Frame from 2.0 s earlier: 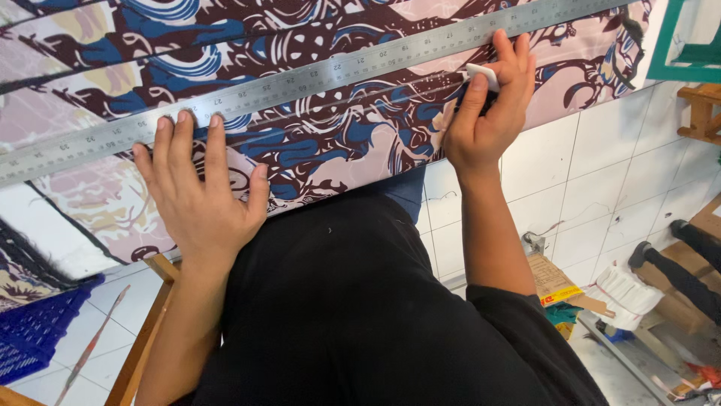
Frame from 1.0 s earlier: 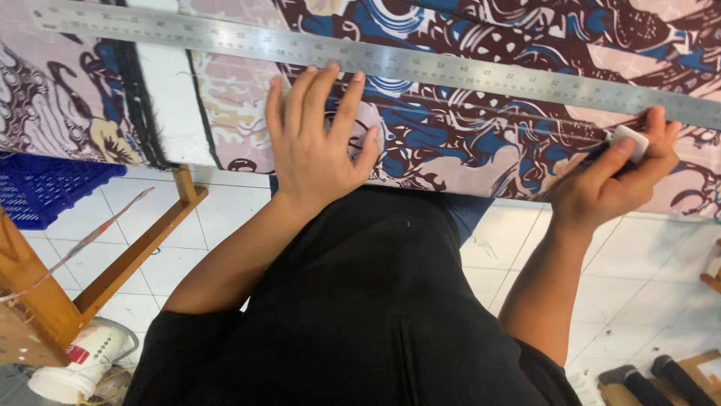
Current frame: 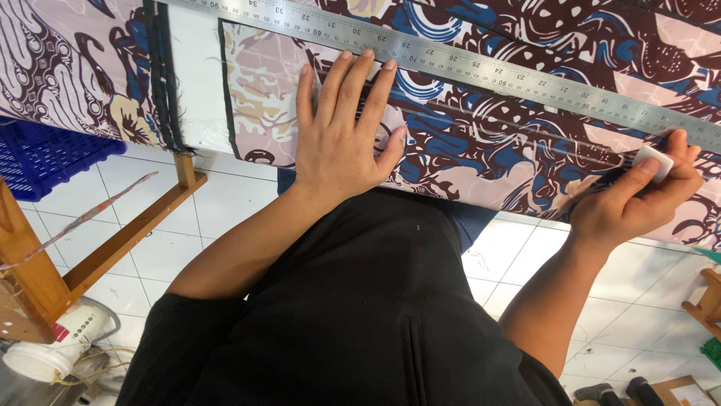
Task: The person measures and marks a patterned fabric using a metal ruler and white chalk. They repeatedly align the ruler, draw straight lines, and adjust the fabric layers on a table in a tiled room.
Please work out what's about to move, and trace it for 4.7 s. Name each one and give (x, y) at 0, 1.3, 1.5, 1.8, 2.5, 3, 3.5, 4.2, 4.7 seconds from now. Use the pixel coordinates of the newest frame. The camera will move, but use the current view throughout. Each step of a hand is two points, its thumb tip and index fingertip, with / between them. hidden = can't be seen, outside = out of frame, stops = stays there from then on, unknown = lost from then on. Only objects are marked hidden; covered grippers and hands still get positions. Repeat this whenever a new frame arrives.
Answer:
long metal ruler: (603, 107) (581, 104) (566, 102) (570, 105) (574, 106) (571, 107) (570, 110) (580, 109) (583, 107)
right hand: (656, 164)/(666, 152) (643, 161)/(647, 157) (646, 163)/(651, 162) (641, 166)/(677, 148) (654, 160)/(688, 145) (653, 161)/(689, 146) (651, 162)/(676, 151) (660, 162)/(683, 150) (662, 162)/(710, 143)

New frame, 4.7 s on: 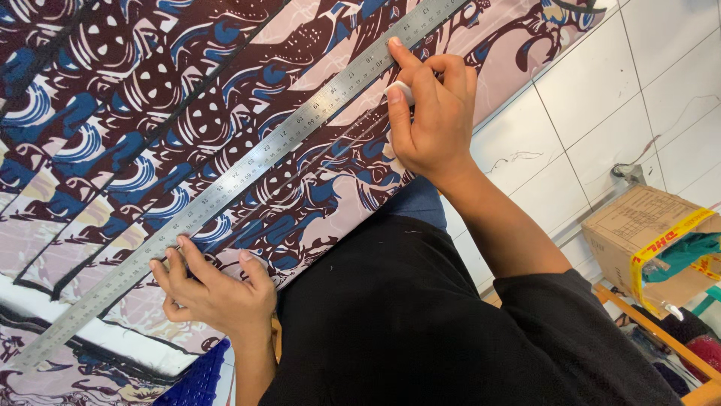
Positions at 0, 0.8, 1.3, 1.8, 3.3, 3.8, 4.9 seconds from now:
long metal ruler: (299, 124) (303, 116) (290, 114) (297, 108) (300, 121) (243, 171) (237, 188)
white tailor's chalk: (401, 91) (400, 91) (400, 79) (397, 77) (232, 150) (165, 210) hidden
left hand: (242, 250)/(180, 240) (236, 243)/(176, 228) (232, 237)/(171, 223) (222, 249)/(168, 232) (225, 247)/(188, 221) (228, 245)/(175, 227) (231, 253)/(181, 229)
right hand: (392, 87)/(395, 43) (393, 88)/(394, 52) (390, 79)/(391, 42) (397, 81)/(391, 53) (243, 143)/(231, 145) (174, 205)/(161, 206) (102, 203)/(105, 196)

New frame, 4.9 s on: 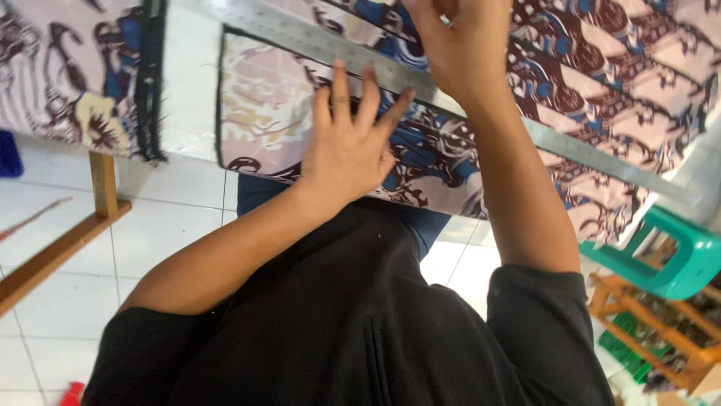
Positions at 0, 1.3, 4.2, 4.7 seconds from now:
long metal ruler: (536, 135) (510, 136) (495, 222) (492, 194)
left hand: (386, 142)/(409, 89) (386, 145)/(418, 98) (368, 187)/(382, 166) (368, 144)/(391, 123)
right hand: (432, 10)/(442, 12) (570, 159)/(573, 153) unknown

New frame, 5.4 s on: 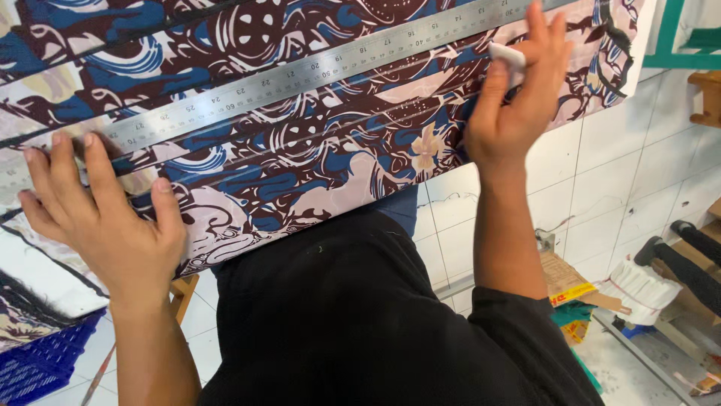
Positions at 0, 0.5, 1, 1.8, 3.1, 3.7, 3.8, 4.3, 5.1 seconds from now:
long metal ruler: (315, 70) (313, 69) (299, 73) (324, 60) (295, 75) (282, 74) (282, 75) (281, 73) (349, 45)
white tailor's chalk: (508, 61) (487, 44) (494, 38) (452, 59) (436, 66) (440, 55) (438, 57) (441, 50) (467, 35)
pleated patterned fabric: (299, 113) (299, 113) (299, 113) (299, 113) (299, 113) (299, 113) (299, 113) (299, 113) (278, 112)
left hand: (160, 185)/(96, 143) (163, 188)/(99, 154) (151, 195)/(97, 165) (153, 192)/(95, 161) (155, 197)/(95, 173) (150, 199)/(100, 182) (150, 199)/(100, 182) (140, 195)/(76, 178) (101, 193)/(19, 185)
right hand: (512, 56)/(519, 32) (479, 48)/(482, 29) (486, 40)/(490, 26) (448, 57)/(448, 52) (431, 69)/(427, 44) (435, 63)/(430, 16) (434, 61)/(429, 13) (439, 59)/(430, 18) (465, 47)/(454, 34)

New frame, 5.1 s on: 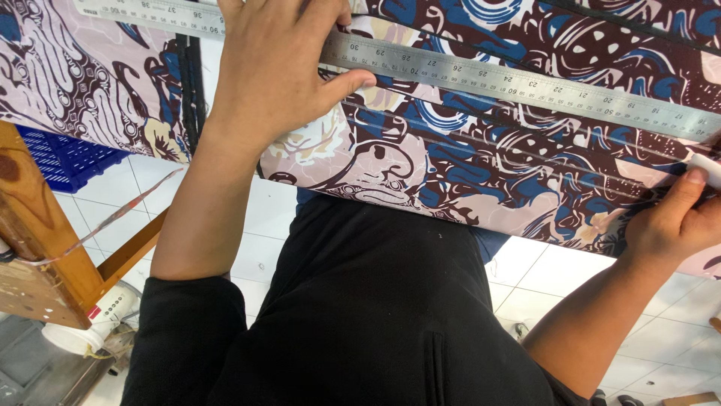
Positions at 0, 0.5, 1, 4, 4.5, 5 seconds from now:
long metal ruler: (584, 99) (578, 107) (579, 108) hidden outside hidden
white tailor's chalk: (705, 169) (699, 173) (699, 175) (715, 95) outside outside
pleated patterned fabric: (530, 118) (529, 124) (530, 126) (542, 102) (496, 125) (506, 136)
left hand: (367, 80)/(336, 27) (351, 88)/(321, 58) (301, 67)/(302, 61) unknown
right hand: (695, 176)/(692, 159) (690, 181)/(688, 164) (693, 179)/(697, 158) (627, 121)/(674, 98) (644, 186)/(710, 181) (659, 193)/(719, 189)

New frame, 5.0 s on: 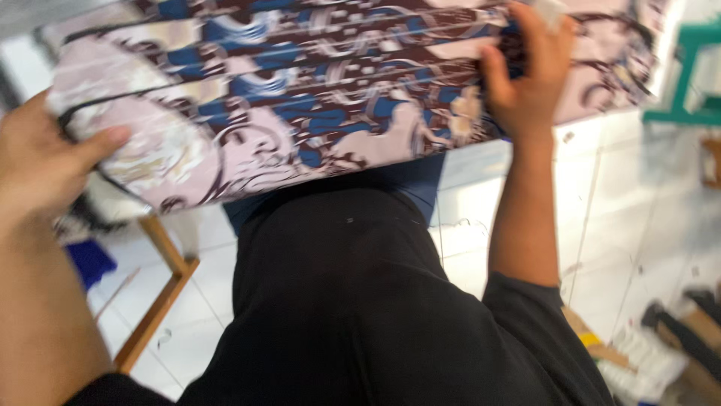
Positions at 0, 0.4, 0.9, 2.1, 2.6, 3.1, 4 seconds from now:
white tailor's chalk: (549, 12) outside outside (236, 155) (401, 102) hidden hidden
pleated patterned fabric: (360, 79) (337, 68) (346, 68) (337, 64) (338, 81) (344, 78) (351, 66)
left hand: (126, 139)/(111, 101) (95, 126)/(42, 84) (141, 175)/(91, 121) (143, 166)/(55, 89) (158, 176)/(62, 88) (158, 182)/(68, 105) (225, 103)/(179, 49)
right hand: (488, 48)/(515, 13) (503, 50)/(527, 6) (505, 46)/(530, 0) (243, 191)/(212, 159) (379, 138)/(381, 100) unknown

